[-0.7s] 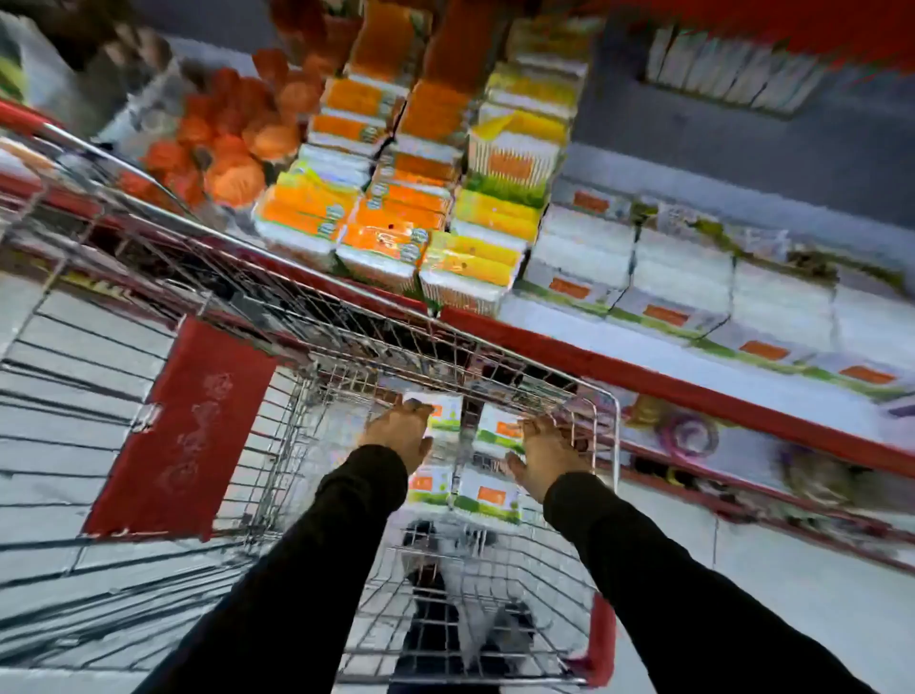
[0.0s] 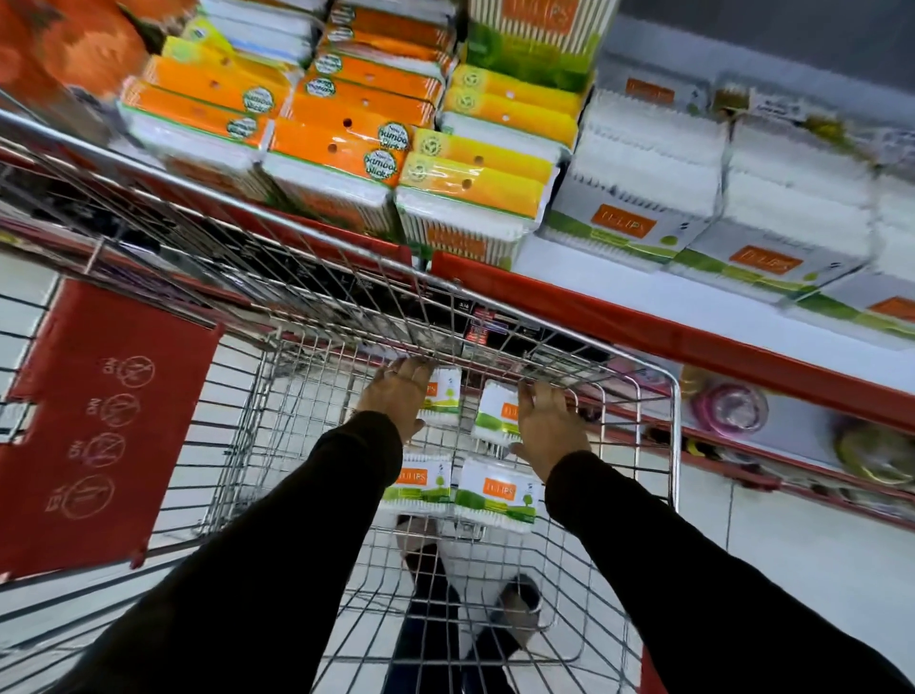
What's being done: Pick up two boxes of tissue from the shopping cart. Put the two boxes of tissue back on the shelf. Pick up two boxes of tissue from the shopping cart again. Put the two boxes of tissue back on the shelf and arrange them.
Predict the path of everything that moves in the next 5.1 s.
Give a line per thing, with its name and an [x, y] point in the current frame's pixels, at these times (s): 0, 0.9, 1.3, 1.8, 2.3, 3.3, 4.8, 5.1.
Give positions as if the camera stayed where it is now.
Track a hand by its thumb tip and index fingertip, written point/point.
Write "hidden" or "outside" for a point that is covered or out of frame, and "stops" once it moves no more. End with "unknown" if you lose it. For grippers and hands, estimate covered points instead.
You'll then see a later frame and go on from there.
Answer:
white and green tissue box: [436, 395] [427, 431] [513, 430] [701, 241] [657, 258] [622, 245] stops
white and green tissue box: [502, 412] [512, 446] [652, 462] [840, 276] [752, 283] [777, 293] stops
white and green tissue box: [417, 481] [417, 481] [417, 481] [417, 481] [417, 481] [425, 478] [762, 444] outside
white and green tissue box: [496, 492] [496, 492] [496, 492] [496, 492] [496, 492] [492, 492] outside outside
left hand: [420, 421]/[425, 357] [413, 446]/[412, 396] [479, 460]/[490, 369] [619, 249]/[679, 170] [594, 257]/[647, 192] [424, 493]/[428, 430] [795, 494]/[840, 385] outside
right hand: [512, 447]/[528, 384] [541, 460]/[542, 430] [700, 503]/[694, 417] outside/[912, 245] [820, 322]/[802, 263] [515, 531]/[525, 468] outside outside

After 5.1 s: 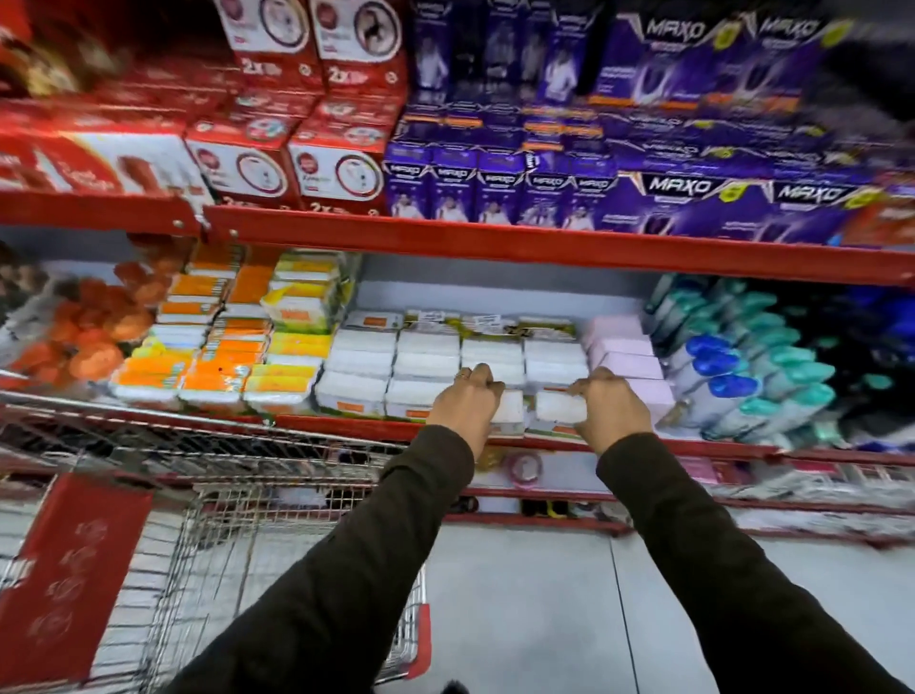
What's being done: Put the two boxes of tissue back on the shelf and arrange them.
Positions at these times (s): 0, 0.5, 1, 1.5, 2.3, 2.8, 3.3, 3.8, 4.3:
white and green tissue box: [503, 409] [506, 401] [496, 398] stops
left hand: [474, 415]/[492, 385] [475, 399]/[496, 379] [509, 404]/[502, 390] [465, 395]/[483, 420] [387, 392]/[403, 412] [394, 384]/[412, 409] [318, 391]/[338, 407] [344, 371]/[329, 362] [395, 374]/[382, 343]
right hand: [588, 423]/[572, 391] [583, 406]/[564, 387] [552, 401]/[563, 389] [580, 397]/[559, 414] [510, 402]/[493, 426] [507, 401]/[490, 422] [442, 404]/[430, 421] [428, 380]/[435, 380] [438, 381]/[462, 349]

